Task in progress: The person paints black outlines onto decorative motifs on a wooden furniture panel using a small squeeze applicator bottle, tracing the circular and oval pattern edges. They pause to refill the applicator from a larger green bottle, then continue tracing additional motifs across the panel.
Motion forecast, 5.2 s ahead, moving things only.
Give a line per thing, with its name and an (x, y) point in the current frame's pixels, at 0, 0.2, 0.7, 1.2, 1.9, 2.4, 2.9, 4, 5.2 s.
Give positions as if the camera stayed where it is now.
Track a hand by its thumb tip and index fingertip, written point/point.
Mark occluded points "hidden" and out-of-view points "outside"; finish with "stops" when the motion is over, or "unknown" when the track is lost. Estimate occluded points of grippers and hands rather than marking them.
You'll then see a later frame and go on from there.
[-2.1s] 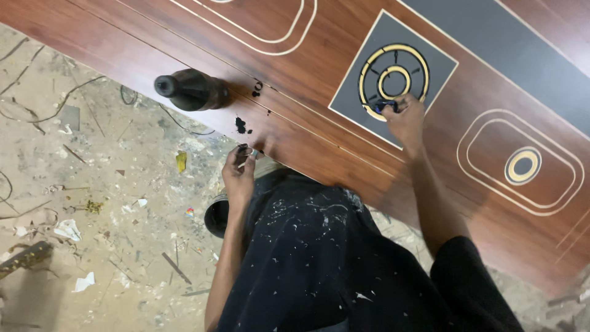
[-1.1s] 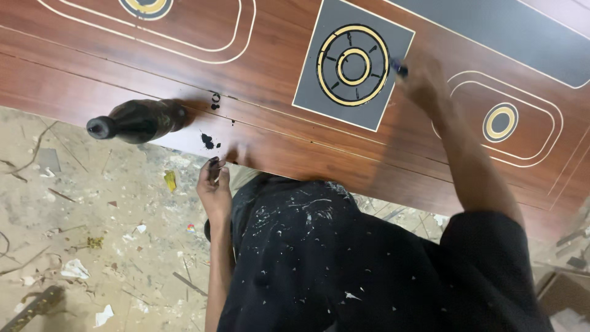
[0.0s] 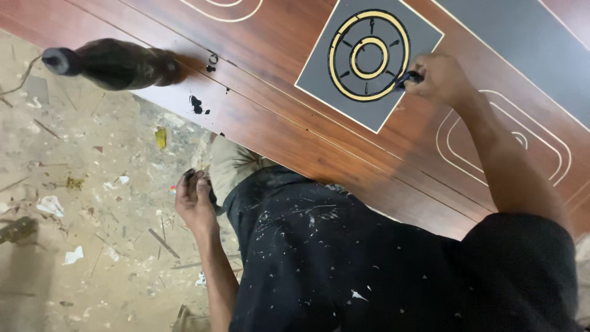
small blue squeeze applicator bottle: (408, 78) (373, 87) (357, 6) (421, 83) (312, 61) outside outside outside (448, 72)
left hand: (202, 181)/(194, 172) (210, 175)/(201, 163) (231, 176)/(223, 165) (245, 161)/(235, 150) (233, 190)/(219, 179) (234, 196)/(217, 186) (237, 191)/(219, 180) (248, 181)/(232, 168) (237, 155)/(228, 133)
right hand: (408, 88)/(414, 77) (379, 95)/(381, 81) (358, 10)/outside (420, 88)/(430, 85) (317, 65)/(321, 52) outside outside outside (448, 75)/(455, 87)

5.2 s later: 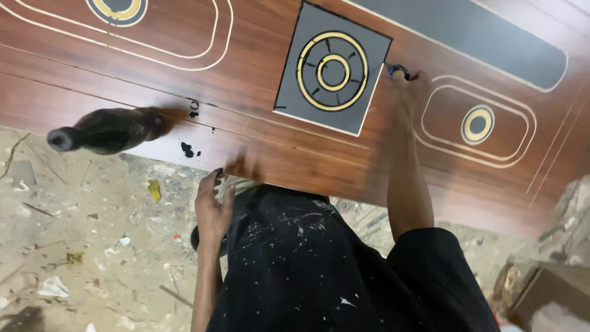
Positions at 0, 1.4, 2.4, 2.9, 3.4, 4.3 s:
small blue squeeze applicator bottle: (397, 71) (302, 115) (370, 135) (327, 126) (309, 124) (384, 136)
left hand: (231, 186)/(218, 169) (207, 173)/(196, 153) (217, 175)/(206, 156) (214, 174)/(205, 153) (202, 176)/(189, 155) (254, 197)/(238, 180)
right hand: (398, 74)/(407, 82) (303, 119)/(306, 115) (372, 137)/(380, 135) (329, 133)/(335, 125) (308, 129)/(314, 125) (389, 139)/(392, 136)

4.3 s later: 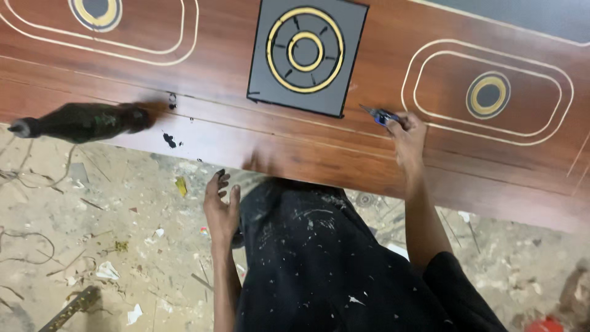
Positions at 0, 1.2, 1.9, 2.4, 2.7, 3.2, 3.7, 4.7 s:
small blue squeeze applicator bottle: (383, 117) (436, 37) (516, 60) (566, 93) (548, 103) (551, 78) (441, 80) (447, 105)
left hand: (236, 186)/(220, 168) (328, 233)/(307, 224) (354, 223)/(333, 212) (366, 210)/(348, 196) (368, 208)/(350, 193) (363, 212)/(345, 198) (360, 216)/(341, 204) (357, 222)/(335, 212)
right hand: (389, 120)/(393, 116) (433, 40)/(439, 27) (515, 59)/(526, 52) (565, 93)/(574, 96) (549, 103)/(558, 103) (553, 75)/(561, 74) (442, 77)/(449, 76) (451, 105)/(458, 104)

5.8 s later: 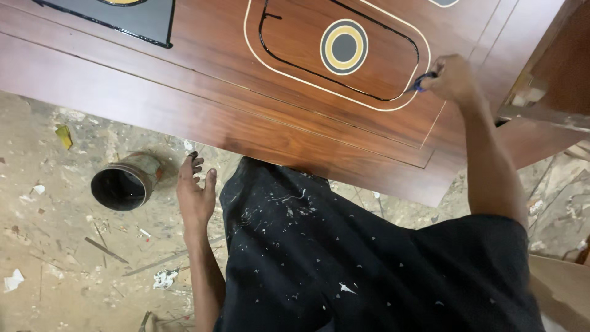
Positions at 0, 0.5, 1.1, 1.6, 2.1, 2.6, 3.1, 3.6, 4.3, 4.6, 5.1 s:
small blue squeeze applicator bottle: (423, 82) (439, 60) (394, 116) (346, 111) (372, 118) (293, 81) (359, 10) (429, 93) (338, 49) outside outside
left hand: (213, 171)/(193, 153) (214, 171)/(193, 153) (218, 154)/(204, 134) (175, 125)/(206, 109) (187, 92)/(176, 78) (195, 96)/(183, 81) (188, 95)/(177, 80) (179, 131)/(177, 133) (145, 160)/(145, 159) (115, 127)/(96, 125) (163, 98)/(140, 92)
right hand: (420, 83)/(434, 78) (434, 63)/(447, 59) (390, 121)/(400, 121) (339, 109)/(351, 109) (375, 116)/(379, 119) (289, 86)/(301, 77) (363, 7)/(367, 15) (429, 90)/(436, 99) (343, 51)/(345, 49) outside outside

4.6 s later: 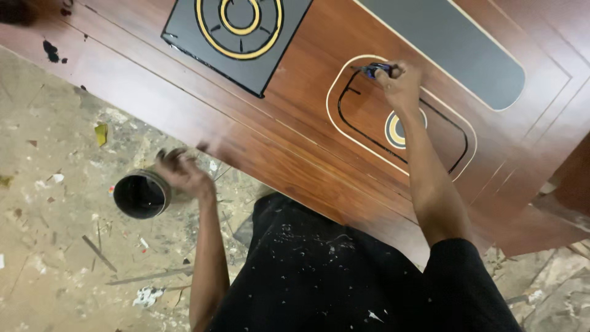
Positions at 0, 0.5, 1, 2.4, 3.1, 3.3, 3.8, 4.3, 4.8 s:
small blue squeeze applicator bottle: (377, 70) (409, 68) (471, 126) (364, 94) (341, 126) (342, 141) (384, 173) (425, 193) (467, 180)
left hand: (181, 154)/(164, 149) (231, 136)/(211, 126) (230, 136)/(210, 128) (233, 135)/(213, 126) (233, 139)/(214, 129) (232, 137)/(213, 128) (228, 133)/(207, 123) (272, 150)/(246, 140) (278, 147)/(251, 137)
right hand: (379, 73)/(380, 72) (408, 64)/(413, 63) (471, 120)/(475, 123) (368, 93)/(367, 101) (342, 126)/(344, 134) (344, 140)/(347, 149) (385, 173)/(391, 178) (426, 195)/(432, 199) (467, 182)/(476, 182)

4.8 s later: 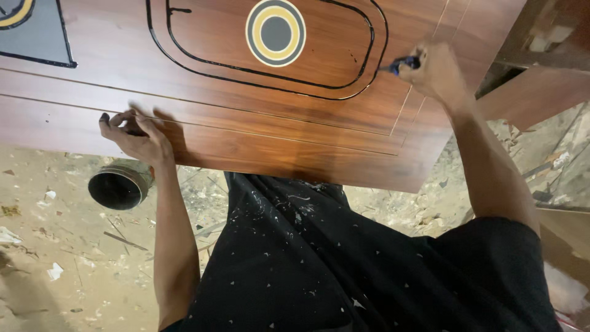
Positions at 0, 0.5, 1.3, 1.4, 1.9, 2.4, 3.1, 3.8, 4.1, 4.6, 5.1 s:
small blue squeeze applicator bottle: (403, 65) (369, 111) (197, 39) (214, 45) (375, 77) (352, 15) outside (311, 67) (254, 72) (241, 95) hidden
left hand: (133, 109)/(96, 109) (140, 113)/(105, 114) (158, 111)/(128, 103) (163, 113)/(132, 104) (164, 112)/(138, 102) (118, 111)/(78, 110) (127, 100)/(110, 96) (177, 96)/(151, 85) (178, 100)/(154, 90) (173, 112)/(157, 99) (184, 146)/(175, 134)
right hand: (402, 68)/(415, 63) (364, 117)/(375, 109) (204, 44)/(213, 38) (220, 41)/(234, 38) (377, 71)/(390, 72) (356, 4)/(358, 3) outside (323, 65)/(324, 56) (259, 77)/(262, 56) (270, 76)/(295, 33) (169, 39)/(95, 88)

